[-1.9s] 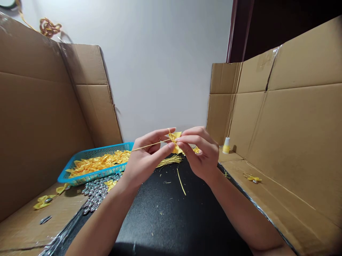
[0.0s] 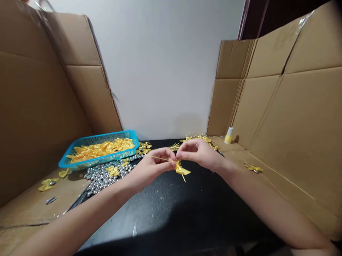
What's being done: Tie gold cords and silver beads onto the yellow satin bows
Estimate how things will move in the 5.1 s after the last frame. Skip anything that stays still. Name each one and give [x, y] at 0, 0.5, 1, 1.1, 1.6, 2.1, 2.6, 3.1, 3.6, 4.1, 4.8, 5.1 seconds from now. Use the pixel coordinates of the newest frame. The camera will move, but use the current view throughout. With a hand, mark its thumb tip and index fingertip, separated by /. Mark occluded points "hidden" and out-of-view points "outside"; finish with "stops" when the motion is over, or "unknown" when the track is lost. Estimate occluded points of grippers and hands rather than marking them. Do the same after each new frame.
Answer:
yellow satin bow: [180, 167] [180, 161] [182, 167] [182, 169] [181, 171] [178, 167] [182, 164] [185, 167] [183, 155] [179, 167] [175, 167] [180, 165]
thin gold cord: [162, 159] [162, 152] [161, 155] [160, 156] [161, 157] [158, 154] [156, 156] [161, 157] [164, 149] [185, 174] [174, 177] [174, 175]
left hand: [181, 163]/[175, 163] [185, 160]/[166, 156] [183, 162]/[165, 158] [184, 167]/[167, 162] [184, 170]/[169, 163] [177, 160]/[169, 160] [179, 162]/[176, 159] [181, 163]/[175, 167] [144, 177]/[165, 146] [180, 162]/[178, 161] [175, 160]/[175, 161] [178, 163]/[173, 168]
right hand: [174, 158]/[177, 158] [182, 158]/[182, 160] [185, 159]/[183, 165] [184, 162]/[185, 168] [184, 164]/[188, 169] [179, 160]/[182, 162] [180, 158]/[183, 161] [181, 160]/[184, 164] [185, 151]/[186, 154] [179, 160]/[181, 162] stops

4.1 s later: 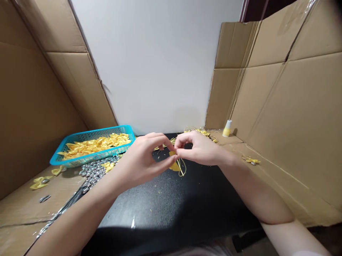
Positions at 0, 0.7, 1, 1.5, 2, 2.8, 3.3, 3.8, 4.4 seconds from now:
yellow satin bow: [175, 161] [171, 161] [176, 159] [177, 162] [174, 158] [173, 148] [171, 149] [168, 148] [165, 150]
thin gold cord: [182, 168] [170, 172] [171, 169] [176, 163] [172, 157] [164, 155] [165, 148] [167, 146] [171, 140]
left hand: [176, 156]/[174, 155] [171, 154]/[171, 155] [174, 157]/[170, 163] [171, 158]/[172, 161] [167, 152]/[169, 157] [168, 145]/[168, 151] [164, 144]/[166, 151] [161, 143]/[162, 150] [157, 143]/[156, 151]
right hand: [175, 153]/[177, 156] [177, 153]/[178, 156] [177, 152]/[179, 156] [178, 155]/[179, 158] [179, 158]/[180, 161] [174, 147]/[177, 151] [181, 139]/[184, 144] [183, 140]/[189, 130] [190, 138]/[192, 133]

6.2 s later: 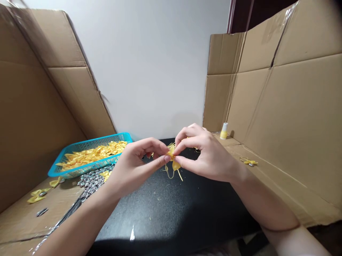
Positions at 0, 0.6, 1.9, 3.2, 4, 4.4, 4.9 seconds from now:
yellow satin bow: [174, 157] [170, 158] [173, 158] [169, 159] [165, 160] stops
thin gold cord: [170, 174] [164, 170] [163, 166] [163, 174] [169, 170] [168, 173] [168, 174]
left hand: [170, 157]/[169, 155] [165, 154]/[166, 152] [164, 155]/[164, 156] [161, 153]/[157, 157] [162, 154]/[166, 156] stops
right hand: [175, 157]/[174, 159] [173, 156]/[171, 157] [170, 150]/[170, 151] [168, 151]/[169, 153] [168, 151]/[166, 154] stops

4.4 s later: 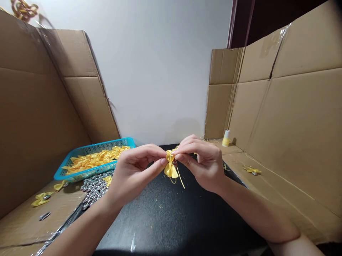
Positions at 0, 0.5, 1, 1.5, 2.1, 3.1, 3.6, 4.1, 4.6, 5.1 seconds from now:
yellow satin bow: [170, 165] [172, 167] [169, 166] [170, 164] [172, 168] [174, 171] [173, 162] [174, 168] [177, 181] [175, 180]
thin gold cord: [173, 178] [174, 180] [170, 178] [174, 154] [174, 179] [173, 181] [166, 178] [169, 187] [171, 194] [168, 194]
left hand: [167, 159]/[172, 162] [168, 161]/[171, 163] [165, 160]/[165, 167] [166, 160]/[165, 168] [171, 163]/[170, 168] [170, 164]/[171, 171] [166, 159]/[167, 162] [168, 164]/[167, 169] [171, 173]/[171, 177] [167, 175]/[169, 180]
right hand: [174, 157]/[172, 159] [173, 159]/[172, 162] [173, 165]/[172, 159] [176, 159]/[181, 156] [175, 164]/[184, 164] [174, 164]/[181, 165] [188, 152]/[179, 142] [178, 164]/[182, 169] [185, 176]/[193, 179] [183, 178]/[190, 181]

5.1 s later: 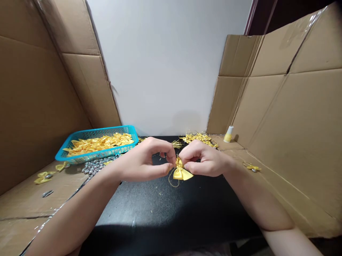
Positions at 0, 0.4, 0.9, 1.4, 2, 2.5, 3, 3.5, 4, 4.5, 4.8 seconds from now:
yellow satin bow: [181, 170] [180, 172] [180, 167] [186, 171] [177, 201] [176, 210] [177, 206] [173, 193] [174, 195] stops
thin gold cord: [173, 183] [171, 185] [173, 181] [181, 183] [169, 209] [170, 214] [170, 212] [172, 200] stops
left hand: [173, 164]/[174, 169] [175, 162]/[173, 169] [176, 160]/[173, 168] [182, 164]/[178, 170] [179, 193]/[177, 198] [181, 201]/[175, 208] [181, 196]/[175, 202] [178, 185]/[172, 186] [178, 186]/[171, 188] [176, 188]/[174, 191] [177, 190]/[176, 191]
right hand: [189, 168]/[195, 172] [187, 169]/[196, 172] [184, 164]/[194, 166] [183, 165]/[181, 164] [178, 193]/[183, 196] [179, 204]/[184, 211] [180, 201]/[182, 206] [178, 188]/[181, 189] [178, 191]/[183, 192] stops

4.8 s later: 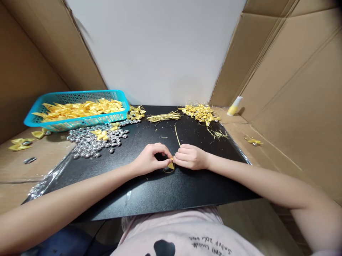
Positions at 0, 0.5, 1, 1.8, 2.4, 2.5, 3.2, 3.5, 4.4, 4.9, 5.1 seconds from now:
yellow satin bow: [172, 164] [171, 164] [171, 164] [170, 161] [170, 173] [170, 173] [170, 171] [170, 170] [171, 165] [172, 164] [174, 167]
thin gold cord: [168, 171] [169, 171] [169, 171] [168, 170] [178, 176] [178, 176] [177, 177] [175, 176] stops
left hand: [172, 160]/[172, 162] [173, 159]/[171, 163] [172, 159]/[171, 162] [172, 156]/[170, 159] [173, 172]/[174, 167] [174, 171]/[174, 167] [173, 168]/[175, 167] [172, 168]/[174, 169] [173, 162]/[173, 165] [174, 162]/[173, 165] [176, 161]/[174, 170]
right hand: [175, 162]/[179, 162] [175, 162]/[179, 162] [174, 162]/[179, 162] [173, 157]/[174, 159] [178, 167]/[177, 170] [178, 168]/[177, 170] [176, 169]/[178, 170] [177, 167]/[178, 169] [173, 164]/[173, 160] [172, 161]/[174, 164] [173, 158]/[175, 157]

